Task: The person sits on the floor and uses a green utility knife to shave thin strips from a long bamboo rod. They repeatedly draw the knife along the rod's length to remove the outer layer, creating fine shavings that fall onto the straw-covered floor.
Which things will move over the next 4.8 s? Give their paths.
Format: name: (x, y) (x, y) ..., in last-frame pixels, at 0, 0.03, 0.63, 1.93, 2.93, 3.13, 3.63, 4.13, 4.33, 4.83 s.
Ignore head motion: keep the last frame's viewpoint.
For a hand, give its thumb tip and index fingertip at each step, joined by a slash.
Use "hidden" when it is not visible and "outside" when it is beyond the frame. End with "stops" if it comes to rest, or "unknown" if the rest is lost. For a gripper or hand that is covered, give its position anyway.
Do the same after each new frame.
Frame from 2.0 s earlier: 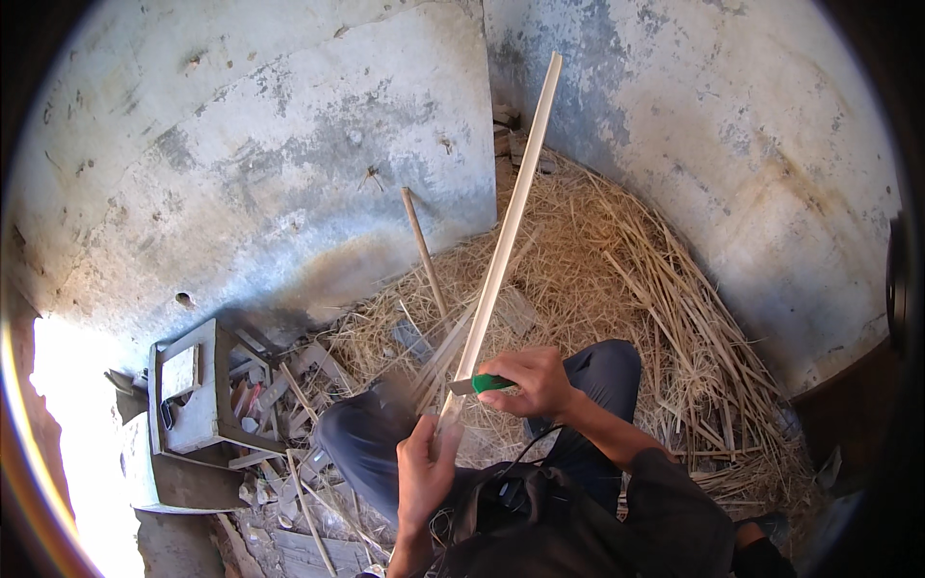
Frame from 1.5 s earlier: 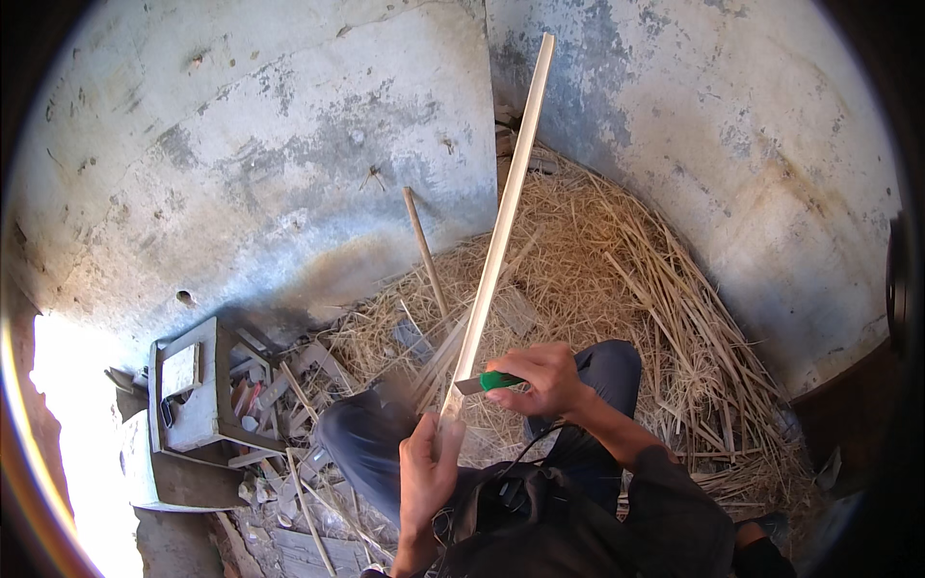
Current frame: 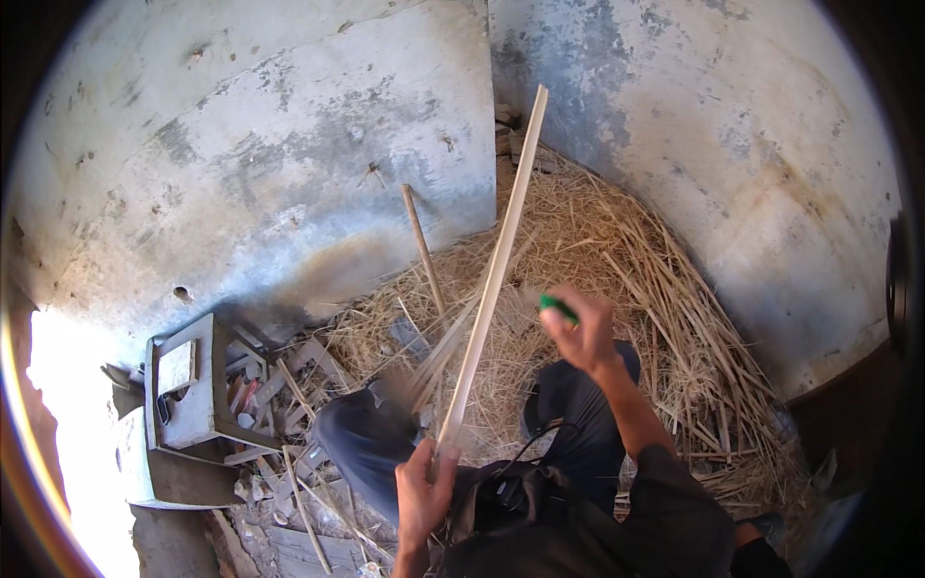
long bamboo strip: (496, 273) (493, 269) (499, 251) (529, 268) (512, 215) (508, 209) (543, 237) (521, 226) (528, 233) (530, 241)
green utility knife: (551, 303) (538, 320) (491, 381) (535, 329) (497, 392) (497, 391) (598, 280) (506, 382) stops
left hand: (455, 452)/(445, 460) (451, 448)/(442, 456) (460, 431)/(448, 443) (464, 437)/(456, 448) (448, 395)/(451, 395) (447, 395)/(449, 398) (453, 424)/(452, 425) (458, 407)/(454, 405) (467, 411)/(470, 412) (464, 412)/(470, 423)
right hand: (543, 310)/(546, 302) (529, 328)/(534, 318) (485, 393)/(495, 370) (499, 344)/(487, 332) (491, 407)/(491, 378) (490, 405)/(492, 378) (584, 291)/(573, 293) (499, 392)/(506, 371) (504, 389)/(513, 369) (510, 386)/(517, 367)

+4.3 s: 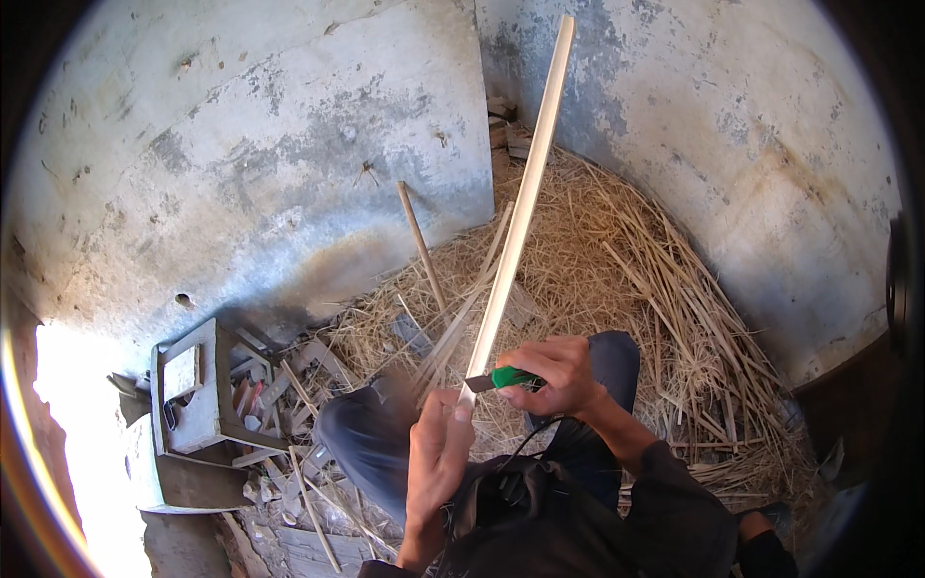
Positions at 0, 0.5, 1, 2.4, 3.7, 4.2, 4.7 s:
long bamboo strip: (519, 227) (521, 235) (507, 245) (504, 247) (495, 235) (507, 251) (516, 289)
green utility knife: (504, 377) (507, 376) (499, 373) (486, 390) (508, 351) (504, 360) (593, 247)
left hand: (462, 408)/(466, 409) (459, 409)/(467, 419) (450, 413)/(456, 420) (459, 418)/(458, 425) (462, 398)/(473, 407) (466, 401)/(472, 423) (459, 433)/(461, 458)
right hand: (498, 385)/(507, 364) (505, 382)/(511, 363) (498, 382)/(507, 360) (478, 403)/(488, 378) (497, 363)/(505, 343) (495, 374)/(504, 348) (578, 265)/(582, 255)

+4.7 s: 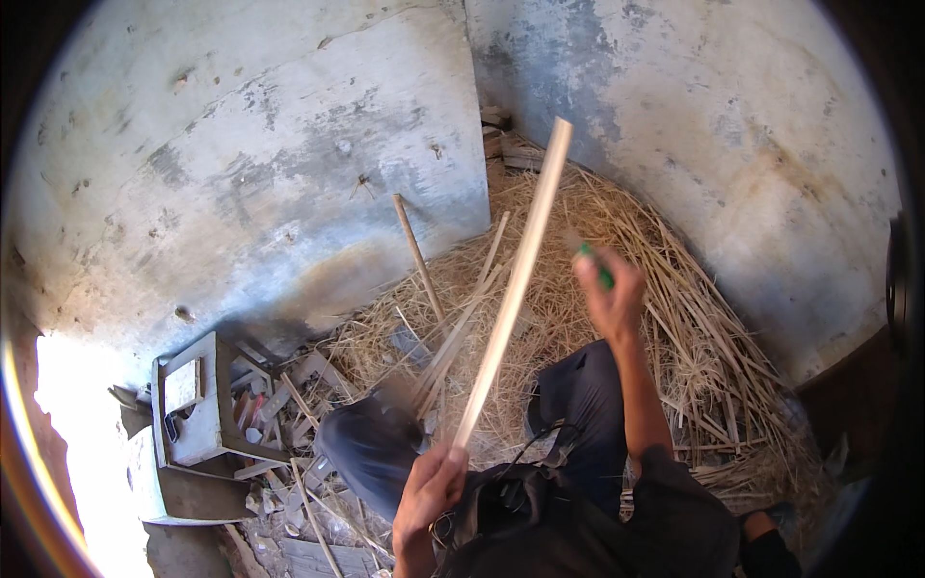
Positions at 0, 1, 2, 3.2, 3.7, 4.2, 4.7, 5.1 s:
long bamboo strip: (513, 299) (502, 269) (498, 315) (450, 321) (576, 387) (519, 373) (419, 310) (458, 287)
green utility knife: (588, 256) (494, 388) (525, 333) (561, 257) (509, 250) (477, 266) (521, 231) (519, 274)
left hand: (458, 442)/(461, 467) (465, 424)/(461, 436) (464, 447)/(463, 458) (442, 426)/(449, 440) (551, 414)/(545, 403) (509, 392)/(504, 381) (410, 385)/(420, 375) (443, 393)/(457, 376)
right hand: (573, 274)/(578, 264) (487, 402)/(496, 376) (519, 342)/(529, 324) (559, 267)/(569, 265) (516, 257)/(529, 258) (487, 273)/(498, 266) (513, 241)/(524, 245) (506, 280)/(484, 280)

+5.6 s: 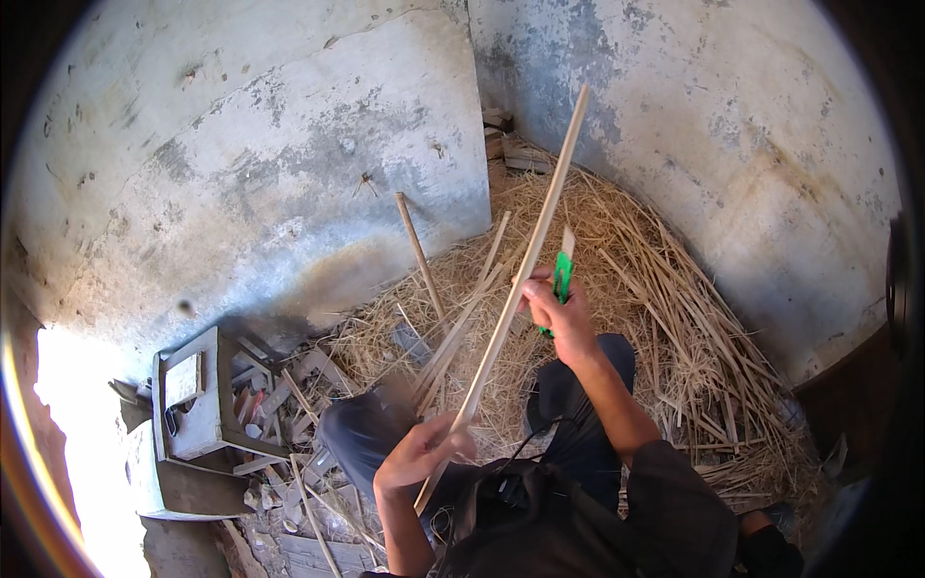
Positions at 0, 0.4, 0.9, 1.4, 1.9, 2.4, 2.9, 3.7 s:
long bamboo strip: (515, 296) (480, 276) (504, 255) (501, 254) (500, 262) (484, 258) (495, 253) (496, 260)
green utility knife: (562, 272) (518, 338) (495, 370) (495, 370) (542, 285) (496, 379) (489, 379) (519, 366)
left hand: (460, 431)/(475, 425) (442, 401)/(464, 389) (462, 404)/(458, 377) (458, 407)/(461, 383) (456, 416)/(468, 397) (457, 412)/(455, 388) (465, 415)/(455, 392) (470, 419)/(459, 396)
right hand: (526, 286)/(516, 283) (514, 346)/(512, 327) (490, 385)/(494, 356) (489, 384)/(494, 351) (541, 291)/(541, 281) (493, 388)/(498, 359) (486, 391)/(493, 362) (513, 373)/(516, 348)

